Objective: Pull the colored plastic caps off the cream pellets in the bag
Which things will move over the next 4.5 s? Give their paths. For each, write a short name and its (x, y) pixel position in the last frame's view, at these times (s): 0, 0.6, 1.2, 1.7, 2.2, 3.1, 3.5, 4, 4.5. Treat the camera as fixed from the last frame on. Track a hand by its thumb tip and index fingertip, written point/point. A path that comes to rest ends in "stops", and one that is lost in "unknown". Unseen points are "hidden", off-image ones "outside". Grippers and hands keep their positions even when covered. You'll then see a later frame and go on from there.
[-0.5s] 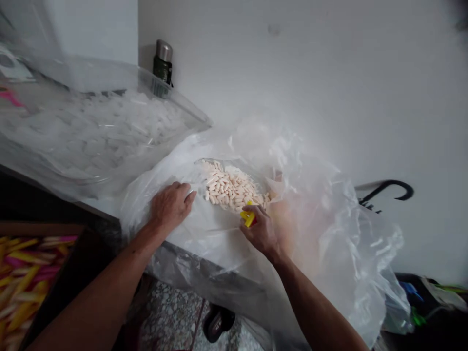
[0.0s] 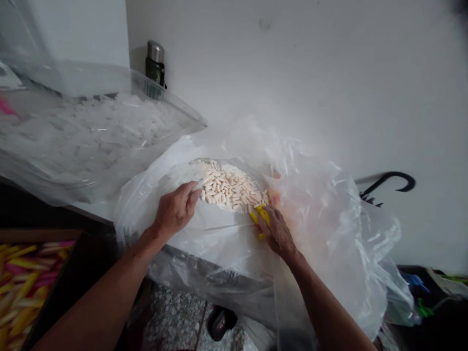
yellow plastic cap: hidden hidden hidden (234, 203) (240, 201) (221, 208) (231, 198) (227, 201) (221, 205)
left hand: (199, 191)/(198, 186) (212, 199)/(209, 193) (215, 202)/(215, 196) (214, 202)/(217, 195) (209, 197)/(210, 194) (216, 204)/(218, 206) (210, 196)/(211, 203) (209, 196)/(208, 205) (212, 198)/(209, 208)
right hand: (262, 218)/(261, 208) (238, 210)/(236, 213) (232, 185)/(228, 190) (219, 195)/(218, 201) (228, 197)/(228, 202) (216, 211)/(216, 209) (226, 203)/(228, 205) (222, 206)/(222, 200) (217, 210)/(217, 205)

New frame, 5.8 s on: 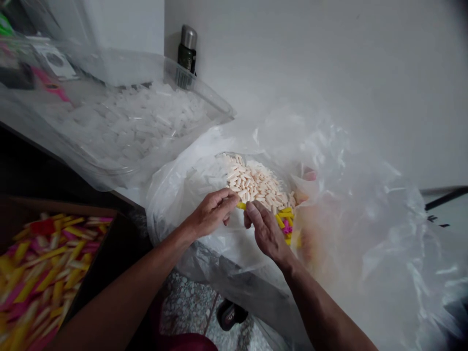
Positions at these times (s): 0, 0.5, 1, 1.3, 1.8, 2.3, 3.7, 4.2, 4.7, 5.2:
yellow plastic cap: (242, 206) (234, 191) hidden hidden hidden hidden hidden hidden hidden hidden
yellow plastic cap: hidden hidden hidden hidden hidden hidden (281, 214) (266, 205) (243, 202) (242, 204)
left hand: (241, 197)/(237, 206) (219, 176)/(226, 189) (219, 179)/(219, 193) (212, 177)/(210, 184) (211, 183)/(210, 178) (217, 183)/(220, 178) (230, 189)/(224, 193) (232, 190)/(227, 198) (233, 193)/(228, 201) (235, 194)/(229, 205)

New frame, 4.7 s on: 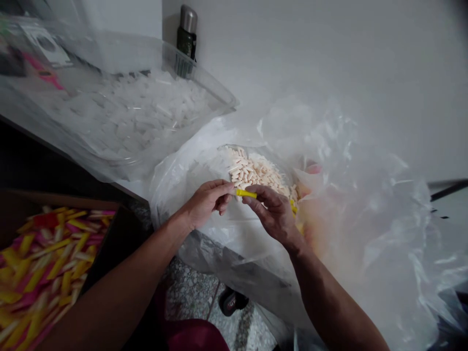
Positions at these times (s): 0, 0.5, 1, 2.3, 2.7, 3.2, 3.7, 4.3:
yellow plastic cap: (246, 194) (245, 196) (242, 198) (226, 181) (198, 198) hidden hidden hidden
yellow plastic cap: hidden hidden hidden (286, 209) (284, 202) (239, 181) (236, 191) (258, 214)
left hand: (237, 185)/(232, 193) (238, 186)/(233, 197) (242, 191)/(237, 197) (221, 165)/(209, 177) (205, 164)/(202, 168) (211, 169)/(208, 181) (228, 180)/(224, 182) (235, 191)/(232, 193)
right hand: (247, 201)/(245, 192) (245, 201)/(242, 195) (247, 198)/(248, 211) (286, 210)/(280, 205) (283, 205)/(283, 205) (223, 178)/(232, 181) (222, 185)/(222, 187) (248, 211)/(250, 217)

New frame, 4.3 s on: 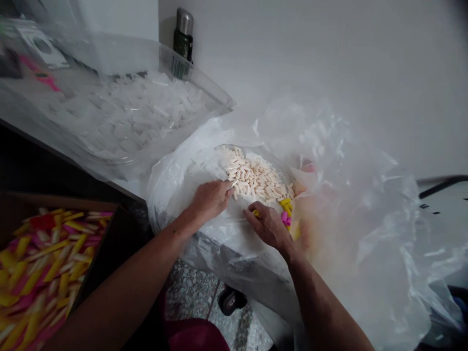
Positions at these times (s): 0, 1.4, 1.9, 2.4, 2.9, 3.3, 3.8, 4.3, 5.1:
yellow plastic cap: hidden (218, 219) (216, 222) (215, 223) (215, 225) (214, 219) (213, 213) (212, 208) (198, 204)
yellow plastic cap: (255, 213) (262, 197) (259, 200) (257, 201) (255, 203) (249, 204) (248, 207) (215, 201) (200, 202)
left hand: (232, 190)/(229, 192) (245, 185)/(239, 197) (248, 193)/(240, 202) (249, 195)/(241, 203) (248, 196)/(239, 204) (248, 197)/(243, 205) (247, 198)/(241, 206) (220, 167)/(214, 185) (213, 165)/(209, 171)
right hand: (245, 210)/(247, 215) (262, 199)/(257, 189) (256, 203)/(254, 198) (253, 204)/(254, 203) (254, 206)/(251, 205) (255, 202)/(254, 222) (256, 204)/(256, 224) (262, 205)/(259, 209) (285, 205)/(285, 204)

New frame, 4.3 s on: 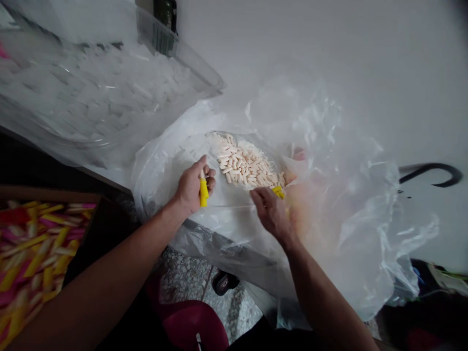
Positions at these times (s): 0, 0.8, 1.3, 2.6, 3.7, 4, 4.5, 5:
yellow plastic cap: (203, 196) (188, 193) hidden (191, 194) (191, 190) (191, 194) (193, 198) (194, 189)
yellow plastic cap: (205, 189) (190, 191) hidden hidden hidden hidden hidden (196, 199)
yellow plastic cap: hidden (274, 189) (250, 168) hidden hidden (236, 180) (234, 179) (237, 175)
left hand: (210, 154)/(204, 173) (203, 152)/(198, 159) (201, 155)/(200, 159) (209, 157)/(206, 162) (207, 156)/(206, 161) (211, 161)/(210, 166) (217, 167)/(215, 173) (214, 159)/(209, 166)
right hand: (253, 192)/(250, 197) (276, 192)/(276, 192) (245, 168)/(244, 168) (228, 181)/(228, 178) (219, 178)/(218, 180) (224, 176)/(226, 178) (222, 180)/(223, 168) (234, 167)/(234, 171)

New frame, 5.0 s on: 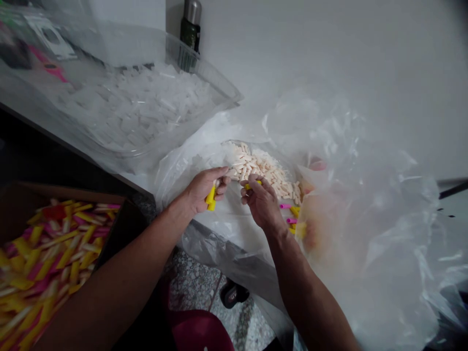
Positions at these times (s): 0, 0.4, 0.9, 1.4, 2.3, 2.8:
yellow plastic cap: (211, 196) (216, 198) (217, 204) (218, 209) (217, 212) (218, 214)
yellow plastic cap: (212, 206) (219, 209) (218, 213) (218, 216) hidden hidden
yellow plastic cap: (252, 184) (255, 187) (255, 188) (252, 191) (250, 193) (250, 194)
left hand: (231, 168)/(226, 174) (234, 170)/(229, 176) (240, 177)/(234, 183) (246, 182)/(238, 188) stops
right hand: (251, 176)/(250, 180) (243, 188)/(245, 190) (250, 191)/(253, 187) (247, 194)/(246, 190) (251, 197)/(249, 198) (252, 198)/(250, 198)

